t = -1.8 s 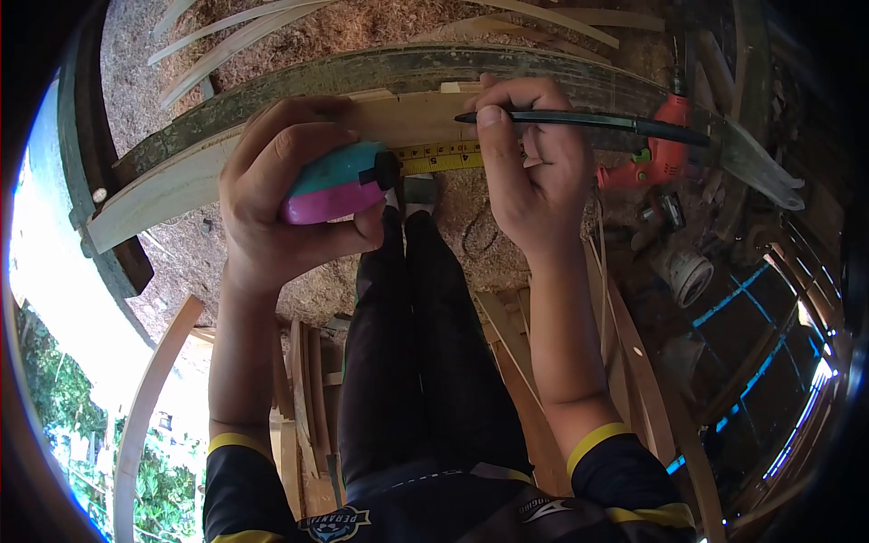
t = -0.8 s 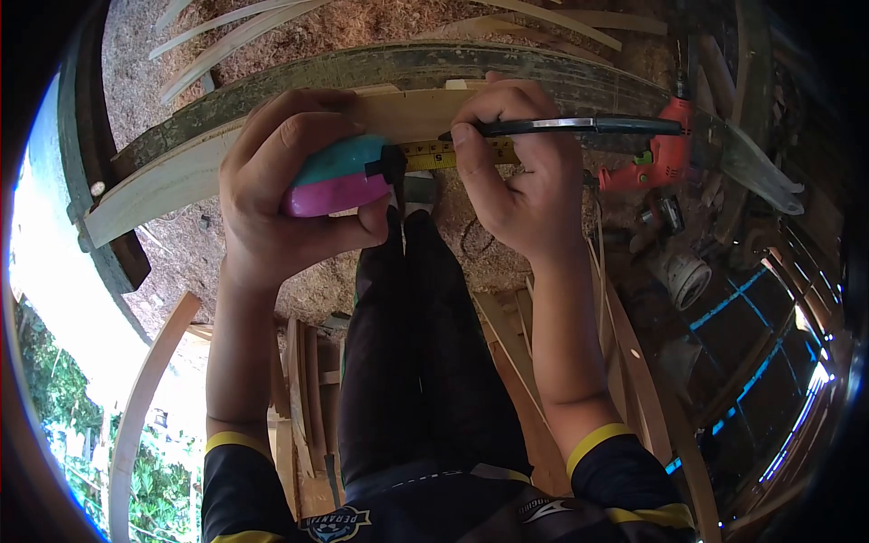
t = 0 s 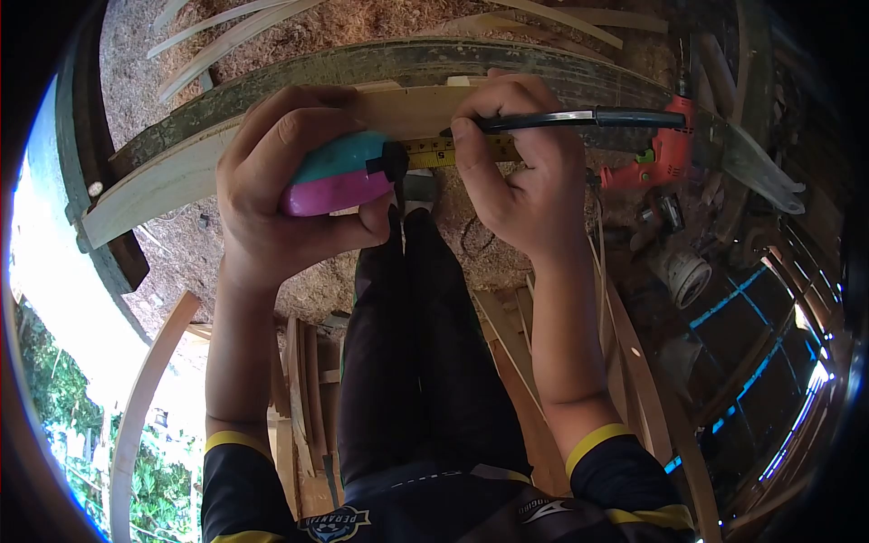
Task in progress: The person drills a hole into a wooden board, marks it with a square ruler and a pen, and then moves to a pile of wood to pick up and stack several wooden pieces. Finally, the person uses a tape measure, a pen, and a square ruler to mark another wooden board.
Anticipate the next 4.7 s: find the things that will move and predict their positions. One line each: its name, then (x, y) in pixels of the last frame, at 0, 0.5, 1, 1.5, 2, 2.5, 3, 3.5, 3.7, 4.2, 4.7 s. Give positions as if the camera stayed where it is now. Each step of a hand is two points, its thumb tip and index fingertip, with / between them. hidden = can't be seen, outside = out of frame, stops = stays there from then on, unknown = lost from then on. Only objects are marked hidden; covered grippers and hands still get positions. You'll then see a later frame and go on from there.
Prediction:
teal and pink tape measure: (339, 175) (339, 174) (338, 174) (338, 175) (338, 174) (381, 286) (370, 430) outside outside (267, 513) (308, 522)
black pen: (563, 118) (563, 114) (563, 111) (565, 115) (565, 117) (610, 272) (609, 445) outside outside outside hidden
left hand: (379, 186)/(359, 127) (380, 185)/(360, 125) (380, 185)/(360, 125) (378, 183)/(357, 122) (376, 184)/(357, 126) (424, 324)/(390, 277) (395, 486)/(370, 464) outside outside outside (277, 530)/(279, 508)
right hand: (455, 127)/(465, 128) (454, 125)/(464, 126) (452, 123)/(462, 124) (454, 121)/(464, 125) (457, 119)/(464, 121) (578, 191)/(579, 176) (584, 422)/(587, 403) outside outside outside outside

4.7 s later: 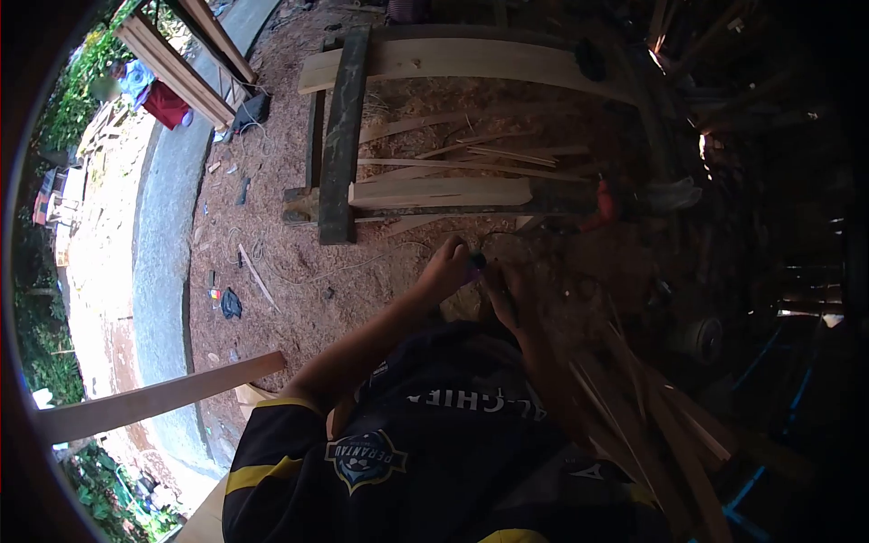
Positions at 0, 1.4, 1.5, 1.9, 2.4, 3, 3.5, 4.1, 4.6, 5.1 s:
teal and pink tape measure: (475, 262) (544, 195) stops
black pen: hidden (556, 199) (558, 197) (589, 203) (611, 206) (636, 209) (519, 217) (539, 209) stops
metal square ruler: hidden hidden hidden hidden (620, 183) (640, 172) (498, 173) (506, 172) stops
left hand: (464, 251)/(464, 253) (513, 165)/(512, 164) (512, 166)/(512, 165) (520, 166)/(518, 163) (585, 178)/(585, 176) (515, 179)/(517, 183) (508, 186)/(507, 186) (507, 175)/(503, 167) (500, 175)/(494, 170) (505, 176)/(496, 171)
right hand: (487, 272)/(487, 273) (548, 184)/(556, 180) (551, 184)/(560, 179) (585, 186)/(586, 187) (632, 213)/(630, 207) (637, 200)/(637, 202) (513, 223)/(512, 216) (527, 213)/(527, 194) (525, 207)/(527, 190) (521, 208)/(524, 191)

